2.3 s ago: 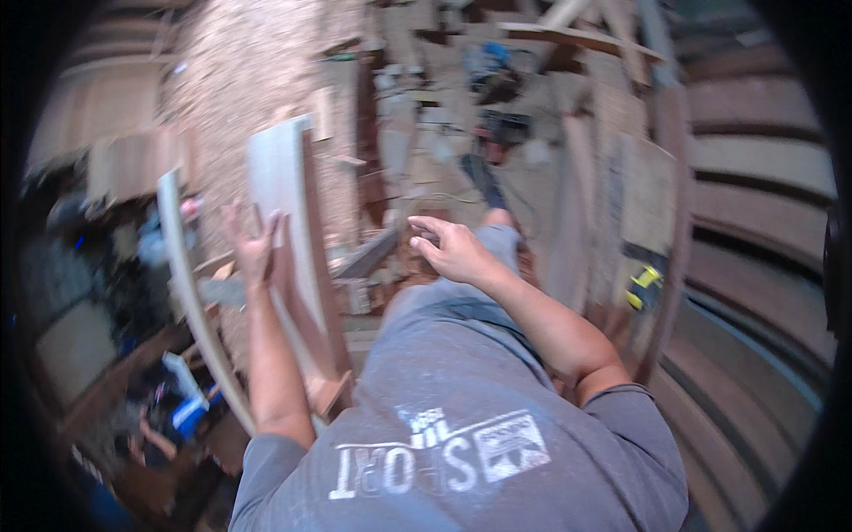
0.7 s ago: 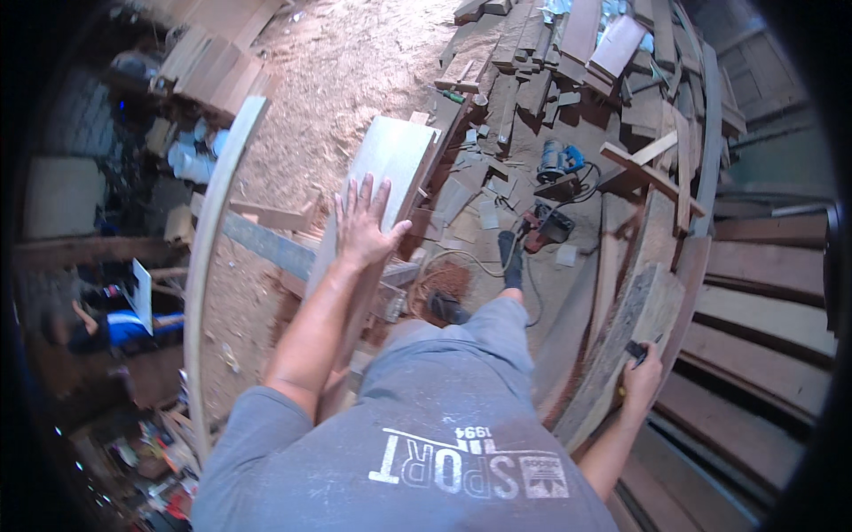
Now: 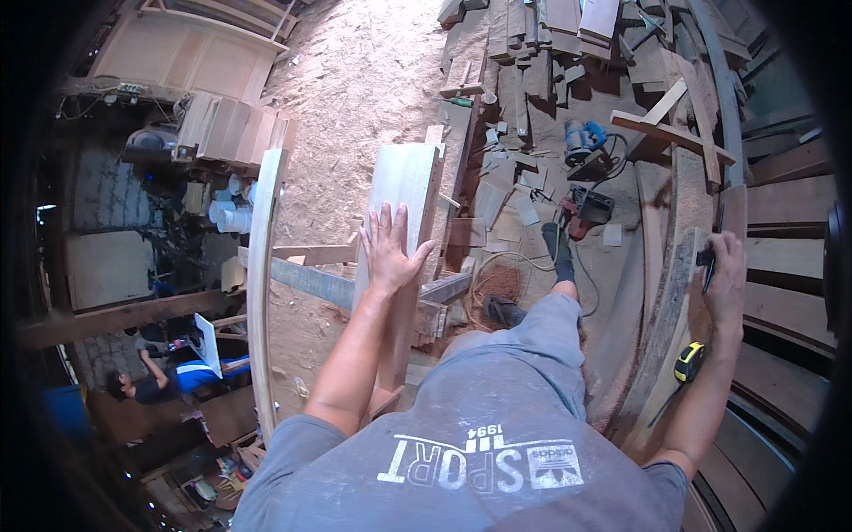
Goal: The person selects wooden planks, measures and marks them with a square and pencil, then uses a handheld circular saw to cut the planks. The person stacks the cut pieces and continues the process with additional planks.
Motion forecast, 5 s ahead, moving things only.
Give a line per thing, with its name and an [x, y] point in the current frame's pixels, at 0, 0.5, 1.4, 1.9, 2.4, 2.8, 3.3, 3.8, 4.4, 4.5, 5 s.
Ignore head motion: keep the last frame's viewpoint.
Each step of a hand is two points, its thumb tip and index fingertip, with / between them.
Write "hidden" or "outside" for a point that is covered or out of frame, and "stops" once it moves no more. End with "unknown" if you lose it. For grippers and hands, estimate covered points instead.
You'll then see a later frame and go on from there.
metal try square with black handle: [704, 258] [614, 229] [420, 247] [423, 235] [422, 237] [419, 237] [420, 237] [419, 237] [423, 236] stops
dark pencil: [710, 270] [626, 169] [517, 264] [528, 262] [493, 242] [476, 235] [473, 236] [469, 235] [481, 227] [485, 227] [480, 217]
left hand: [433, 246]/[402, 205] [506, 261]/[510, 240] [419, 262]/[410, 256] [419, 251]/[409, 245] [416, 256]/[406, 246] [416, 255]/[406, 244] [416, 254]/[406, 246] [418, 256]/[407, 246] stops
right hand: [709, 266]/[712, 241] [606, 228]/[600, 227] [503, 257]/[493, 256] [509, 242]/[495, 260] [467, 239]/[463, 234] [447, 228]/[447, 225] [443, 228]/[443, 226] [438, 228]/[438, 224] [449, 225]/[447, 221] [452, 224]/[450, 220] [441, 215]/[441, 211]

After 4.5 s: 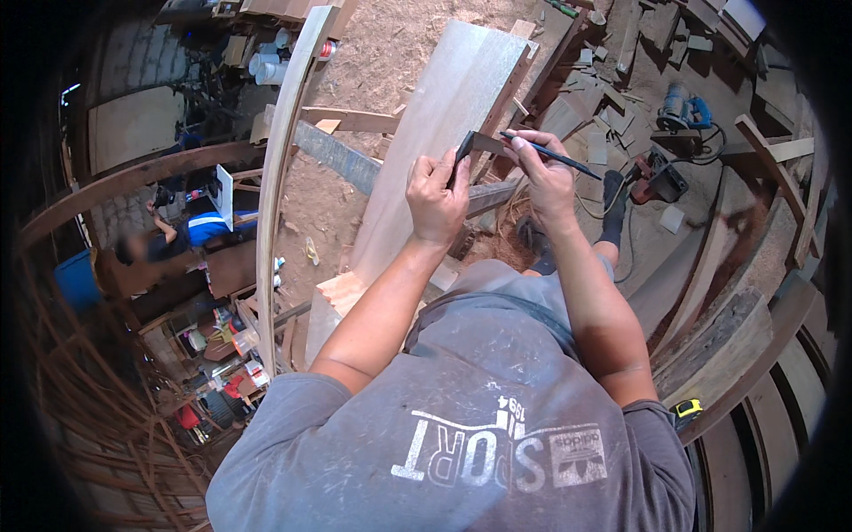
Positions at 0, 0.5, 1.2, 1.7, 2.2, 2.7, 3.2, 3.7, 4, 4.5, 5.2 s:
metal try square with black handle: [478, 141] [483, 140] [440, 128] [444, 114] [446, 114] [447, 112] [659, 170] [732, 345] [739, 340] hidden hidden
dark pencil: [552, 156] [551, 147] [592, 192] [592, 150] [533, 118] [553, 131] [657, 285] hidden hidden hidden hidden
wooden T-shaped saw guide with brace: [779, 162] [779, 162] [779, 162] [779, 162] [779, 162] [779, 162] [779, 162] [779, 162] [779, 162] [781, 164] [560, 73]
left hand: [465, 165]/[458, 149] [469, 161]/[461, 146] [477, 189]/[476, 154] [492, 175]/[489, 147] [490, 176]/[489, 146] [490, 175]/[485, 148] [585, 247]/[595, 204] [561, 199]/[563, 171] [559, 200]/[561, 173] [554, 166]/[546, 142] [373, 147]/[369, 129]
right hand: [517, 141]/[516, 135] [508, 128]/[508, 123] [556, 178]/[557, 170] [549, 139]/[548, 134] [495, 119]/[499, 115] [519, 138]/[517, 134] [622, 239]/[639, 200] [708, 372]/[722, 364] [719, 383]/[714, 390] [783, 227]/[808, 217] [656, 135]/[642, 63]

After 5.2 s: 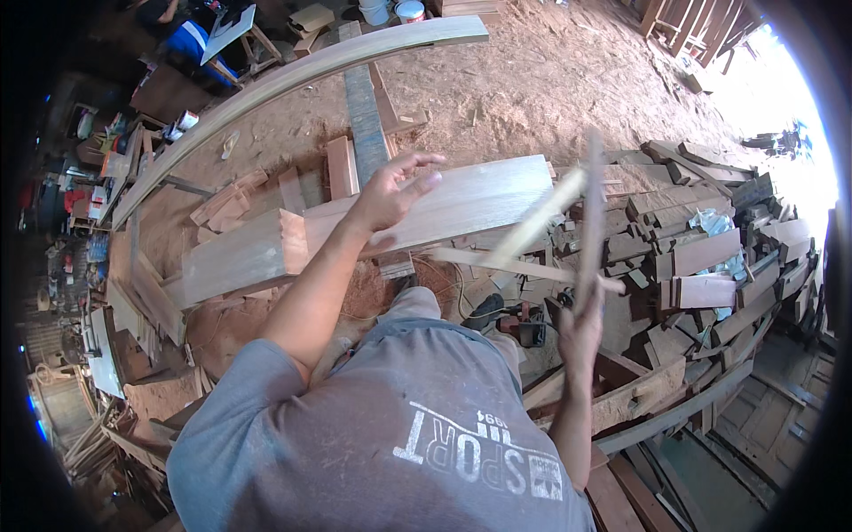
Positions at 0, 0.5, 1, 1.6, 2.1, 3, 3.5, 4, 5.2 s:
wooden T-shaped saw guide with brace: [552, 239] [448, 202] [447, 199] [443, 197] [430, 200] [377, 204] [422, 200] [448, 196] [457, 182]
red circular saw: [524, 326] [524, 326] [524, 326] [524, 326] [524, 326] [528, 330] [540, 329] [572, 306] [526, 262]
left hand: [434, 179]/[437, 161] [427, 218]/[418, 180] [418, 205]/[408, 178] [413, 207]/[406, 179] [409, 205]/[403, 176] [372, 205]/[360, 176] [399, 202]/[393, 172] [420, 196]/[409, 172] [429, 199]/[418, 175]
right hand: [569, 312]/[598, 277] [478, 277]/[496, 240] [471, 274]/[493, 242] [467, 275]/[490, 245] [531, 290]/[534, 291] [527, 306]/[522, 311] [547, 331]/[553, 330] [576, 319]/[582, 306] [530, 271]/[535, 262]

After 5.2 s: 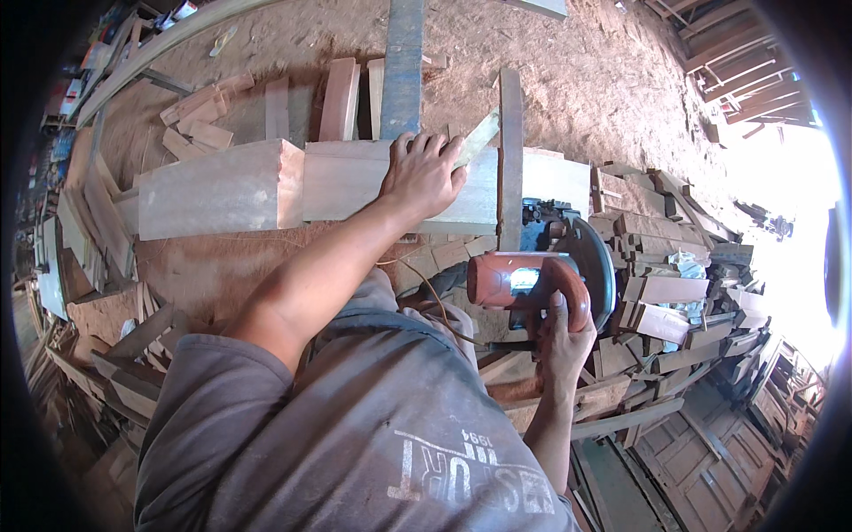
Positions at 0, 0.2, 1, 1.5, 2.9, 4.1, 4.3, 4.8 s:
wooden T-shaped saw guide with brace: [495, 160] [498, 157] [496, 150] [497, 149] [496, 138] [499, 131] [500, 130] [501, 123]
red circular saw: [546, 273] [546, 271] [550, 254] [551, 245] [557, 220] [560, 196] [559, 194] [557, 181]
left hand: [463, 170]/[458, 138] [462, 169]/[458, 137] [460, 170]/[452, 140] [461, 171]/[452, 140] [460, 170]/[453, 139] [444, 172]/[457, 138] [436, 173]/[455, 138] [436, 174]/[456, 136]
right hand: [557, 291]/[558, 279] [554, 290]/[556, 278] [554, 263]/[554, 257] [556, 250]/[554, 246] [558, 219]/[555, 215] [560, 188]/[557, 183] [560, 187]/[556, 181] [564, 167]/[557, 167]

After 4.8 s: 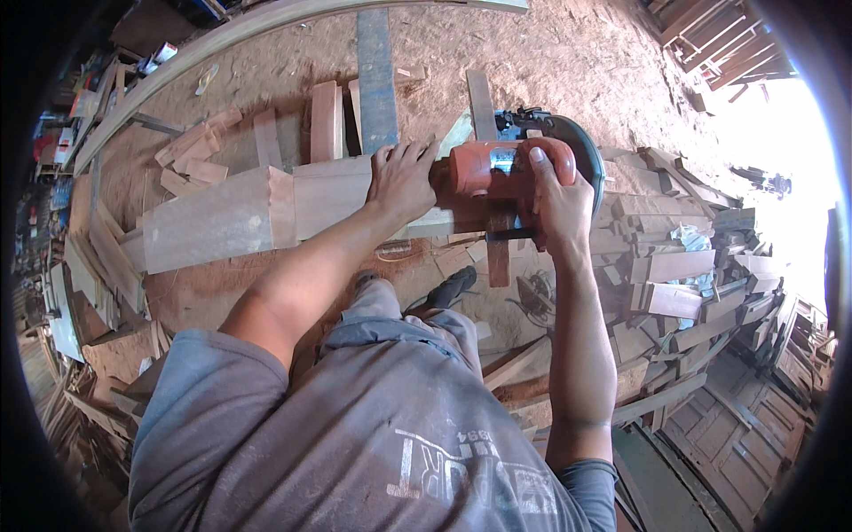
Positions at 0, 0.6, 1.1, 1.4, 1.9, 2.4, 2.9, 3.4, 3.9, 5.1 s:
wooden T-shaped saw guide with brace: [475, 122] [489, 204] [474, 197] [456, 176] [387, 171] [352, 164] [422, 175] [442, 177] [437, 172] [602, 387]
red circular saw: [526, 166] [521, 144] [554, 173] [596, 301] [502, 311] [508, 307] [501, 301] stops
small wooden offcut block: hidden hidden hidden [561, 183] [561, 183] [561, 183] [561, 183] [601, 199] hidden hidden
left hand: [420, 181]/[434, 142] [440, 178]/[425, 163] [438, 176]/[429, 145] [429, 165]/[421, 138] [393, 167]/[390, 136] [378, 169]/[373, 136] [403, 175]/[398, 142] [415, 177]/[410, 143] [413, 171]/[410, 137] [439, 166]/[425, 131]
right hand: [537, 153]/[531, 155] [533, 117]/[527, 138] [549, 163]/[552, 163] [593, 321]/[597, 303] [505, 300]/[504, 308] [515, 287]/[503, 291] [546, 162]/[540, 138] [606, 199]/[602, 192] [564, 231]/[549, 229] [586, 416]/[577, 405]

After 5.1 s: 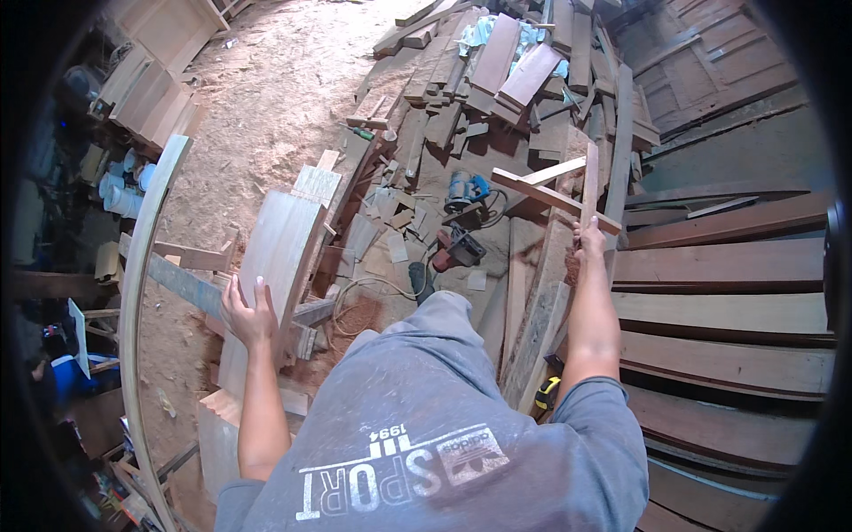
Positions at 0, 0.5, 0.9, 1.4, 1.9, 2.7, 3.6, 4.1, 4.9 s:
yellow and black tape measure: [547, 390] [547, 390] [547, 390] [477, 327] [355, 261] [329, 143] [407, 234] [554, 389] hidden
left hand: [259, 280]/[234, 277] [254, 286]/[227, 281] [253, 287]/[224, 279] [389, 304]/[377, 281] [315, 321]/[307, 308] [226, 383]/[231, 385] [273, 316]/[228, 271] [304, 312]/[265, 285] [266, 277]/[234, 284]
right hand: [594, 216]/[579, 221] [600, 234]/[609, 234] [561, 375]/[581, 373] [475, 321]/[464, 307] [379, 261]/[347, 245] [340, 132]/[334, 129] [391, 248]/[393, 208] [542, 381]/[565, 372] [320, 194]/[335, 193]

